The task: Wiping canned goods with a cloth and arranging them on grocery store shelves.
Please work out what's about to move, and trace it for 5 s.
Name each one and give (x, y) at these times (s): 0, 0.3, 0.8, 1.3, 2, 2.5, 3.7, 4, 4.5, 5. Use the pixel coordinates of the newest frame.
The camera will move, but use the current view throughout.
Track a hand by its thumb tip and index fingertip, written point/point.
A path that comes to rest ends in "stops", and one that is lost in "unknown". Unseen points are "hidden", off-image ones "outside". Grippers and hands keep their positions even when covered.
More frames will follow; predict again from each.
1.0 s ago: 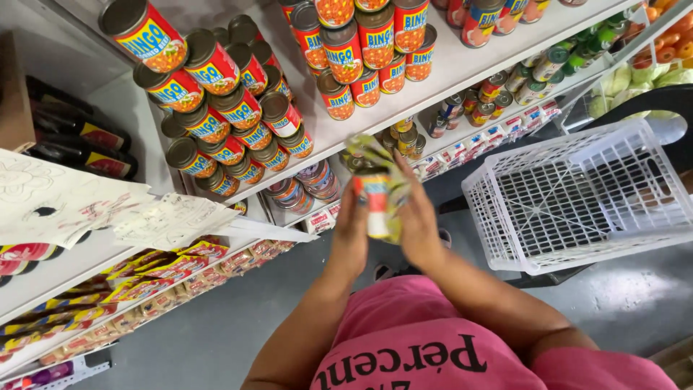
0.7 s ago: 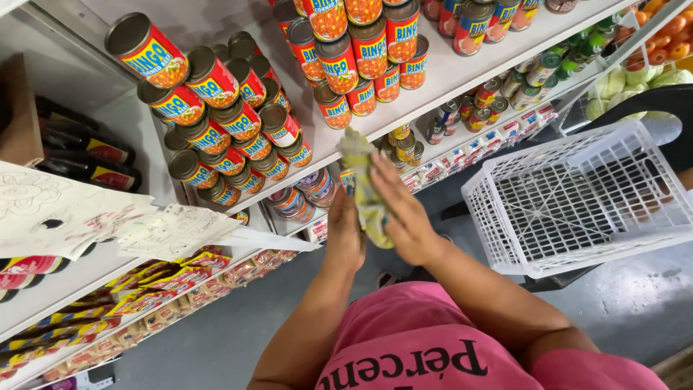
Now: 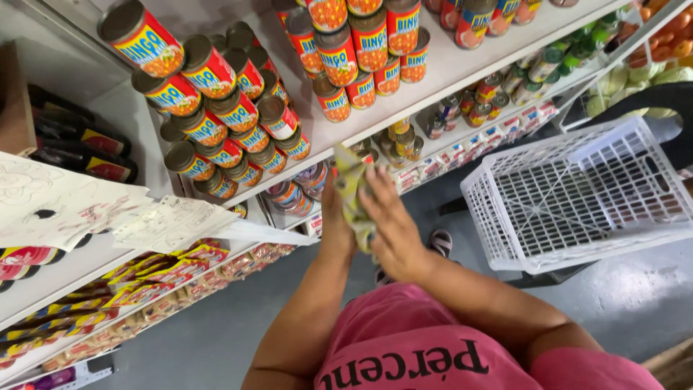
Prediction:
red Bingo can: (344, 190) (348, 178) (347, 182) (345, 186) (339, 179) (363, 142) (411, 5) outside outside outside
yellow-green cloth: (354, 198) (367, 193) (356, 193) (365, 197) (371, 193) (429, 192) (430, 80) outside outside outside
left hand: (339, 186)/(347, 169) (332, 177)/(339, 164) (330, 181)/(343, 166) (345, 180)/(346, 166) (308, 166)/(342, 161) (331, 118)/(350, 119) (408, 29)/outside outside outside outside
right hand: (373, 239)/(358, 189) (377, 238)/(372, 193) (371, 224)/(366, 182) (373, 221)/(366, 185) (388, 216)/(372, 205) (442, 161)/(438, 173) (405, 62)/(420, 23) outside outside outside

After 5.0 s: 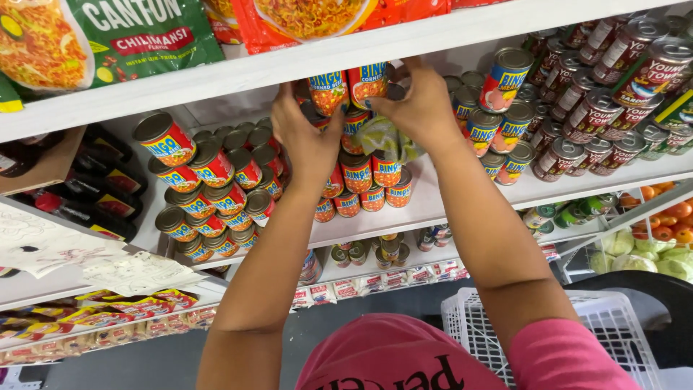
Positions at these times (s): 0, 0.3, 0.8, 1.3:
yellow-green cloth: (386, 136) (429, 171) (402, 263) outside
left hand: (339, 110)/(288, 78) (377, 192)/(354, 158) (384, 282)/(390, 256) (304, 379)/(298, 375)
right hand: (377, 103)/(394, 62) (448, 138)/(460, 127) (414, 265)/(403, 245) (472, 362)/(478, 348)

